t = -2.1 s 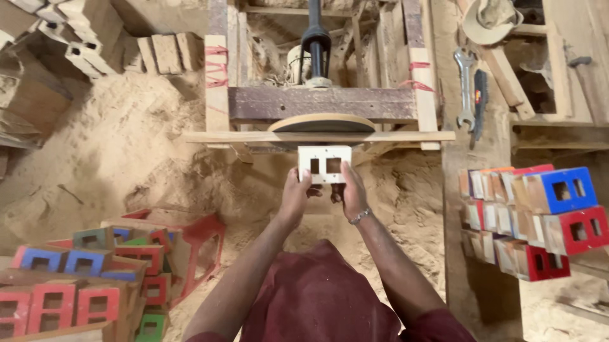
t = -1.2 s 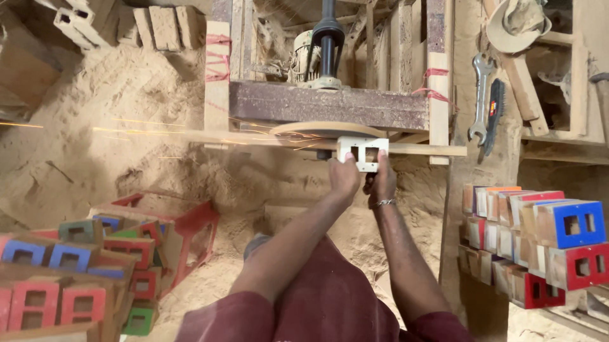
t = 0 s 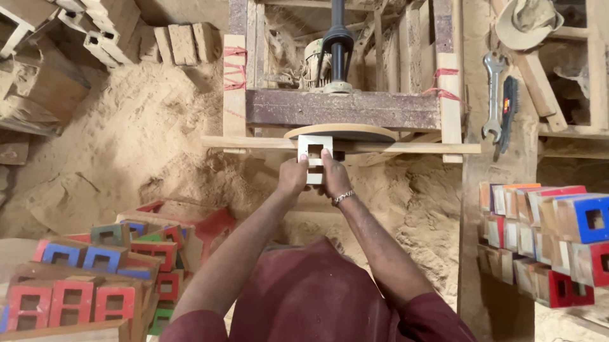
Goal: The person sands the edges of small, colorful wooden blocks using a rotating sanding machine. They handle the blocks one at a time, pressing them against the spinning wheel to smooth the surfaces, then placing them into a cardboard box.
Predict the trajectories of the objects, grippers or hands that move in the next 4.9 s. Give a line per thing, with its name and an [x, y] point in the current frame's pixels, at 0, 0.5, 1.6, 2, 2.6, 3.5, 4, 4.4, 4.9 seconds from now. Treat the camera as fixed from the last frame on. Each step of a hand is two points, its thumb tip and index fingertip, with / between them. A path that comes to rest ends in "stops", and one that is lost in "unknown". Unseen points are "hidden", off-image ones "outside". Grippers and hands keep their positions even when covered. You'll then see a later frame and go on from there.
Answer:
white-faced wooden block with two cutouts: [315, 158] [326, 163] [384, 214] [332, 187] [313, 158] [366, 152] [391, 207] [357, 213] [343, 185]
left hand: [305, 159]/[314, 170] [315, 159]/[319, 165] [373, 232]/[372, 205] [327, 193]/[327, 185] [315, 162]/[320, 164] [369, 158]/[363, 155] [375, 224]/[378, 209] [358, 234]/[328, 182] [339, 189]/[339, 186]
right hand: [327, 153]/[316, 175] [338, 154]/[325, 171] [394, 234]/[392, 208] [353, 193]/[352, 188] [334, 150]/[327, 168] [391, 149]/[375, 154] [408, 229]/[405, 208] [370, 226]/[382, 207] [354, 180]/[341, 189]

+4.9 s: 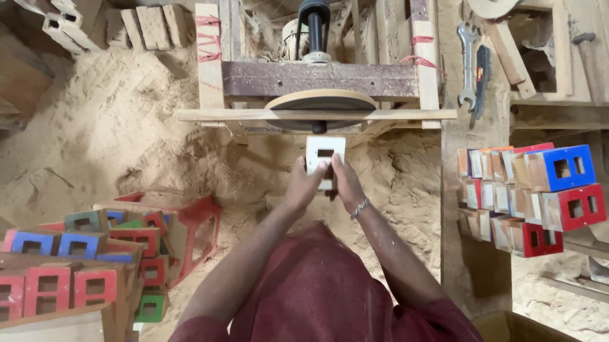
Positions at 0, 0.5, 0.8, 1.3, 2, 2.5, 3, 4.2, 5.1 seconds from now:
white-faced wooden block with two cutouts: [325, 160] [309, 139] [322, 134] [358, 130] [402, 192] [375, 174] [314, 151] [316, 128] [374, 154]
left hand: [322, 163]/[322, 161] [302, 138]/[307, 147] [315, 134]/[316, 143] [352, 131]/[350, 137] [384, 200]/[391, 175] [362, 176]/[367, 172] [306, 154]/[313, 161] [306, 127]/[306, 136] [363, 166]/[354, 158]
right hand: [336, 154]/[323, 164] [320, 129]/[310, 149] [334, 127]/[322, 142] [372, 123]/[360, 136] [406, 204]/[406, 187] [390, 176]/[381, 171] [326, 144]/[318, 161] [327, 122]/[315, 135] [379, 155]/[383, 154]

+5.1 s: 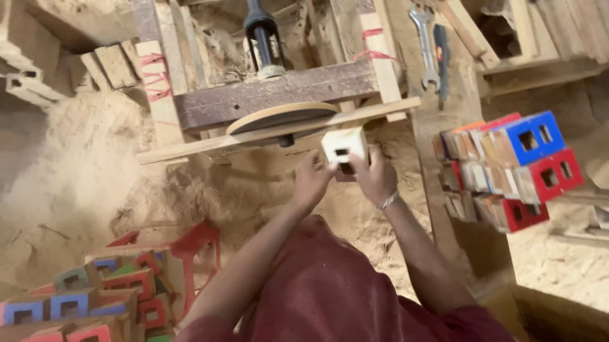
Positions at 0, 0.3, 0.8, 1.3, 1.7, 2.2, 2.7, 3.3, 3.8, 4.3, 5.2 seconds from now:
white-faced wooden block with two cutouts: [344, 152] [331, 165] [307, 152] [297, 119] [303, 135] [363, 118] [389, 129] [411, 193] [530, 199] [500, 188] [500, 188]
left hand: [334, 167]/[327, 159] [325, 194]/[323, 176] [287, 164]/[295, 164] [285, 127]/[289, 126] [288, 139]/[293, 140] [341, 137]/[337, 134] [338, 148]/[362, 150] [349, 192]/[353, 183] [524, 328]/[516, 305] unknown
right hand: [349, 153]/[355, 150] [340, 183]/[343, 161] [321, 163]/[318, 159] [310, 120]/[303, 130] [310, 134]/[306, 142] [368, 128]/[353, 126] [382, 157]/[361, 160] [416, 227]/[425, 208] [506, 207]/[528, 206] [492, 291]/[500, 310] [449, 289]/[460, 302]

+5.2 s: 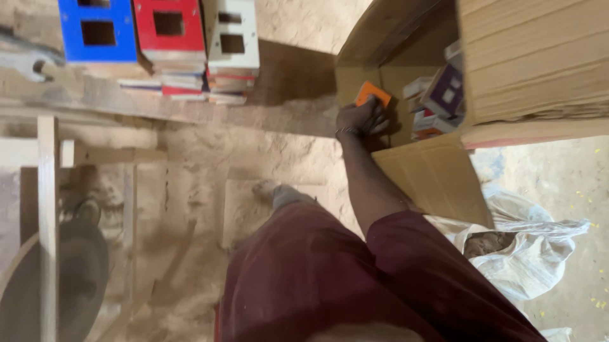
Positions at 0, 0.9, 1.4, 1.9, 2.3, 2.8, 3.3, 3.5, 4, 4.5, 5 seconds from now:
orange-faced wooden block with two cutouts: [373, 99] [183, 237] [57, 313] outside [29, 333] [19, 286] [96, 292] [96, 288] [101, 276] [105, 269] [108, 263]
left hand: [301, 309]/[298, 231] [174, 258]/[168, 240] [74, 326]/[80, 313] outside outside/[42, 339] [23, 315]/[35, 297] [89, 315]/[94, 292] [93, 310]/[98, 287] [101, 296]/[109, 275] [102, 288]/[111, 268] [122, 275]/[127, 263]
right hand: [353, 104]/[370, 95] [204, 257]/[199, 256] [62, 290]/[77, 289] [15, 332]/[64, 322] [9, 321]/[57, 304] [19, 273]/[59, 259] [88, 283]/[107, 269] [91, 278]/[109, 264] [93, 267]/[117, 252] [98, 258]/[115, 247] [101, 251]/[110, 239]

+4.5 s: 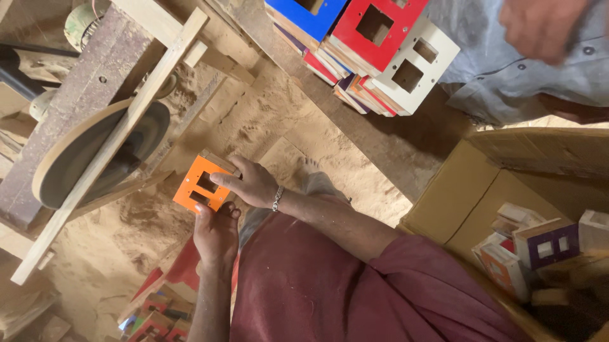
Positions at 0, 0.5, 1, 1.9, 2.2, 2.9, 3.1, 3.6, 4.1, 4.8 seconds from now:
orange-faced wooden block with two cutouts: [205, 186] [207, 182] [212, 184] [173, 209] [177, 211] [217, 148] [216, 144] [233, 236] [191, 212] [206, 176]
left hand: [197, 203]/[209, 188] [209, 198]/[216, 188] [232, 173]/[230, 163] [171, 226]/[182, 212] [173, 220]/[190, 214] [207, 153]/[219, 152] [213, 160]/[227, 150] [231, 248]/[229, 230] [191, 220]/[208, 215] [203, 184]/[212, 183]
right hand: [214, 178]/[223, 173] [221, 175]/[225, 164] [230, 183]/[235, 166] [174, 194]/[191, 206] [173, 197]/[195, 210] [211, 132]/[223, 147] [216, 133]/[230, 144] [224, 236]/[231, 215] [184, 209]/[208, 224] [200, 166]/[214, 179]

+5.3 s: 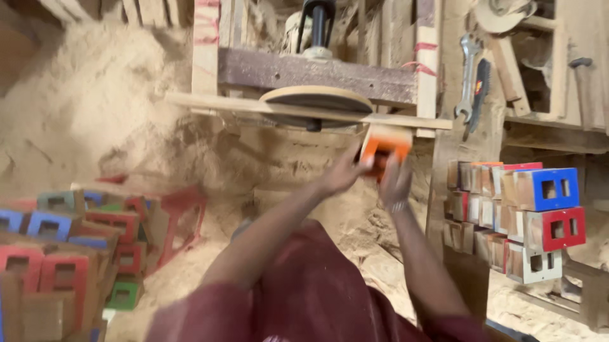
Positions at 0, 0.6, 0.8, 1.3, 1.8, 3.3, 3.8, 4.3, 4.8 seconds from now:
orange-faced wooden block with two cutouts: [384, 151] [324, 130] [315, 129] [354, 124] [366, 137] [335, 133] [369, 120] [369, 173] [347, 184]
left hand: [373, 157]/[377, 146] [313, 131]/[321, 141] [307, 129]/[313, 140] [343, 124]/[338, 130] [358, 140]/[356, 131] [329, 139]/[332, 145] [367, 122]/[370, 131] [349, 183]/[349, 159] [333, 205]/[326, 162]
right hand: [393, 152]/[379, 148] [337, 128]/[322, 145] [328, 125]/[314, 142] [366, 121]/[351, 130] [369, 130]/[366, 138] [358, 129]/[339, 143] [393, 117]/[376, 131] [382, 192]/[376, 176] [350, 193]/[363, 175]

